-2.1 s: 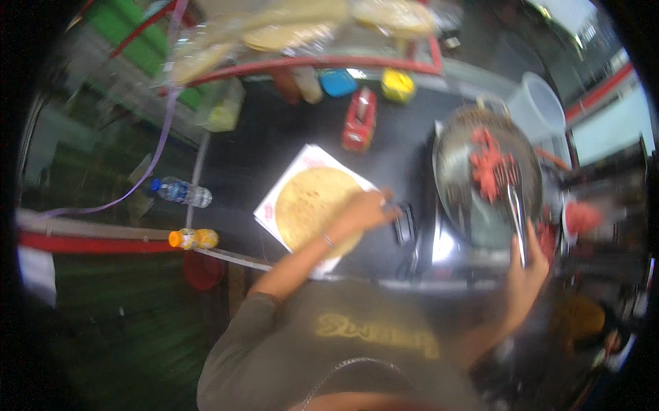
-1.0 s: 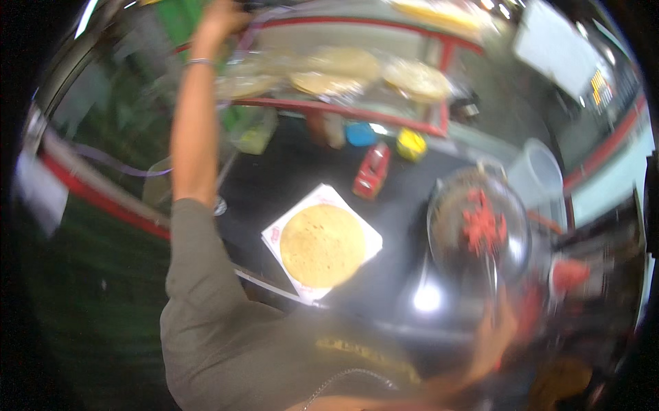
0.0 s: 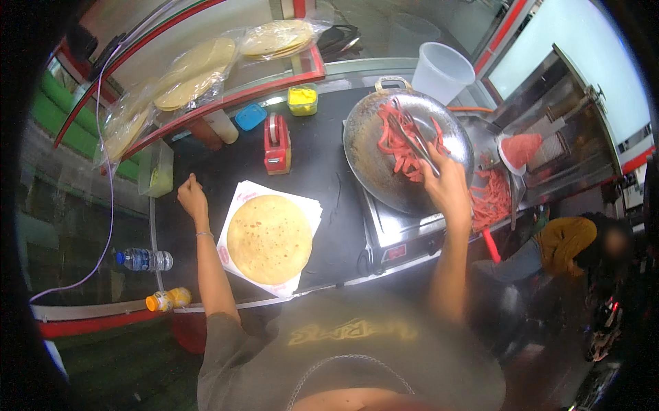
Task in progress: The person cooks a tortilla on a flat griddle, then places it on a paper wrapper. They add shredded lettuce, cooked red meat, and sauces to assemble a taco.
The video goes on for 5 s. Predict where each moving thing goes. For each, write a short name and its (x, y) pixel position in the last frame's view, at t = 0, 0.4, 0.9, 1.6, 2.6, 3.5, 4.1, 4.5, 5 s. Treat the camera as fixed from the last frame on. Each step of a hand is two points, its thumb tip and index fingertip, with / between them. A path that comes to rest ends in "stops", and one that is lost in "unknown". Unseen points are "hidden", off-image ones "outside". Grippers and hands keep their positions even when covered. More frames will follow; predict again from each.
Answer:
metal tongs: (422, 149) (435, 165) (419, 173) (439, 185) (425, 152) (431, 150) (452, 157) (432, 178) (461, 177)
bunch of red meat strips: (404, 144) (423, 162) (407, 162) (409, 157) (398, 142) (403, 148) (416, 150) (403, 153) (421, 154)
left hand: (193, 173)/(196, 186) (200, 191)/(198, 195) (200, 192)/(199, 197) stops
right hand: (429, 162)/(432, 144) (448, 191)/(453, 169) (436, 193)/(440, 173) (450, 208)/(455, 189) (427, 175)/(431, 155) (433, 173)/(438, 153) (452, 180)/(458, 160) (448, 200)/(449, 178) (467, 204)/(472, 184)

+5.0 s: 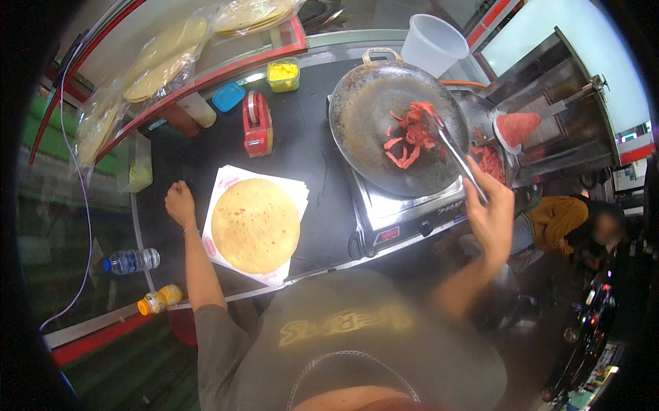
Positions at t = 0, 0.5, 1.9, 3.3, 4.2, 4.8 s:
metal tongs: (457, 156) (430, 157) (431, 124) (456, 154) (420, 183) (430, 140)
bunch of red meat strips: (414, 132) (404, 121) (401, 117) (419, 130) (393, 130) (403, 119)
right hand: (464, 186)/(469, 164) (447, 181)/(450, 156) (438, 147)/(442, 123) (462, 178)/(468, 155) (430, 210)/(437, 184) (443, 171)/(444, 141)

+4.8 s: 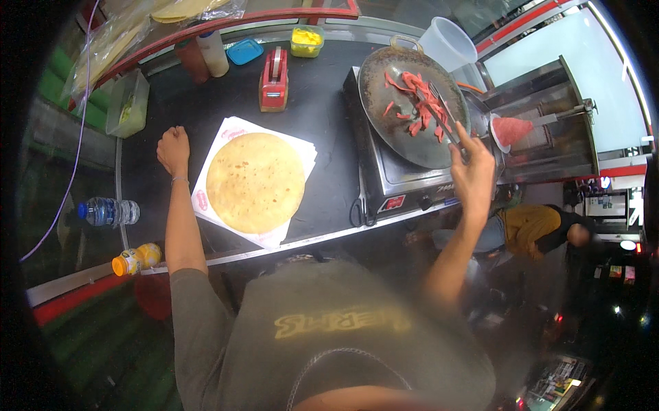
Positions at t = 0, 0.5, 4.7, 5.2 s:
metal tongs: (445, 121) (504, 160) (472, 205) (472, 204)
right hand: (453, 150)/(457, 124) (475, 190)/(474, 192) (446, 203)/(460, 202) (445, 203)/(457, 203)

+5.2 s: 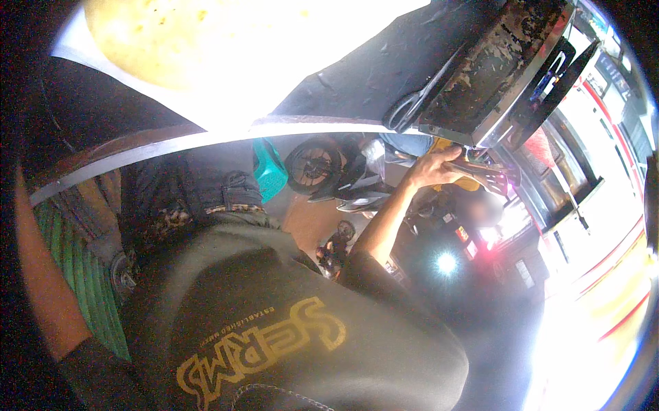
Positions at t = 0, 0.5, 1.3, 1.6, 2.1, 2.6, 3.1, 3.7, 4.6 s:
metal tongs: (480, 174) (467, 157) hidden hidden outside outside outside outside outside
right hand: (459, 147)/(463, 150) (455, 164)/(462, 164) (336, 32)/(340, 47) (326, 27)/(329, 30) (325, 25)/(321, 27) (315, 20)/(312, 21) (317, 27)/(317, 27) (305, 32)/(303, 25) (338, 32)/(342, 49)

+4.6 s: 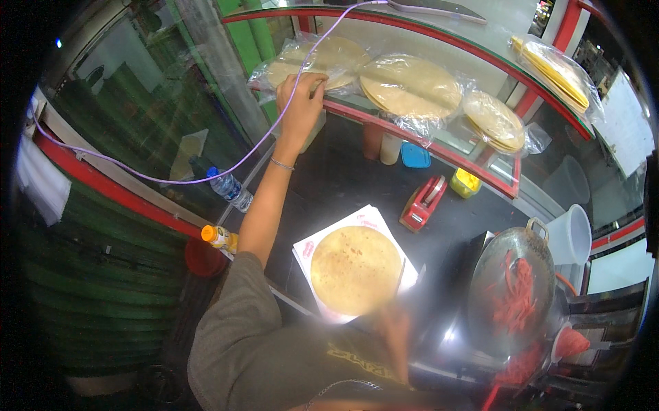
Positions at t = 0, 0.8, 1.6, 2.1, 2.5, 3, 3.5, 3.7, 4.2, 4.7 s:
metal tongs: (409, 283) (400, 302) (408, 276) (410, 275) hidden hidden hidden hidden hidden (431, 279)
left hand: (324, 86)/(324, 77) (326, 179)/(322, 185) (328, 178)/(323, 182) (332, 175)/(328, 175) (344, 171)/(341, 171) (349, 165)/(347, 165) (350, 163)/(348, 164) (351, 163)/(349, 163) (352, 165)/(351, 168) (343, 180)/(341, 180)
right hand: (381, 307)/(383, 315) (379, 315)/(380, 321) (382, 297)/(385, 298) (389, 294)/(390, 296) (404, 283)/(404, 286) (395, 287)/(400, 287) (386, 288)/(392, 282) (383, 288)/(389, 280) (374, 290)/(380, 280) (435, 314)/(451, 291)

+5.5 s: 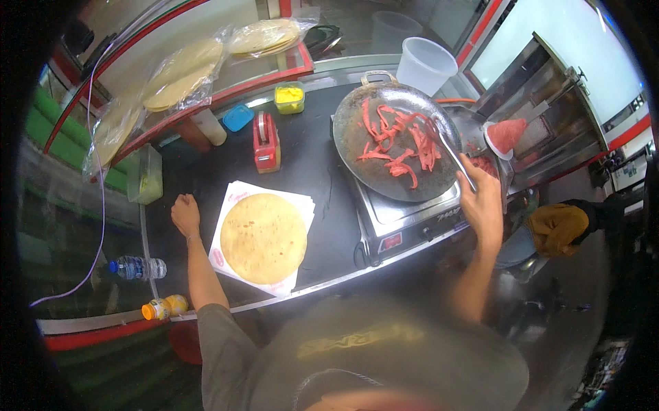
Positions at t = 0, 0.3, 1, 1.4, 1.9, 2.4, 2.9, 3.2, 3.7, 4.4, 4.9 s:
metal tongs: (451, 154) (439, 171) (412, 144) (411, 141) (412, 135) (420, 164) (434, 178) (437, 177) (418, 168) (317, 202) (322, 196)
bunch of red meat strips: (404, 142) (393, 149) (389, 143) (390, 141) (395, 141) (394, 148) (401, 149) (406, 144) (397, 144) stops
right hand: (459, 170)/(464, 153) (449, 190)/(451, 165) (435, 166)/(431, 145) (428, 163)/(423, 141) (434, 158)/(426, 138) (442, 186)/(434, 162) (446, 197)/(445, 174) (449, 198)/(453, 175) (430, 194)/(430, 169) (328, 221)/(328, 200) (336, 217)/(335, 197)

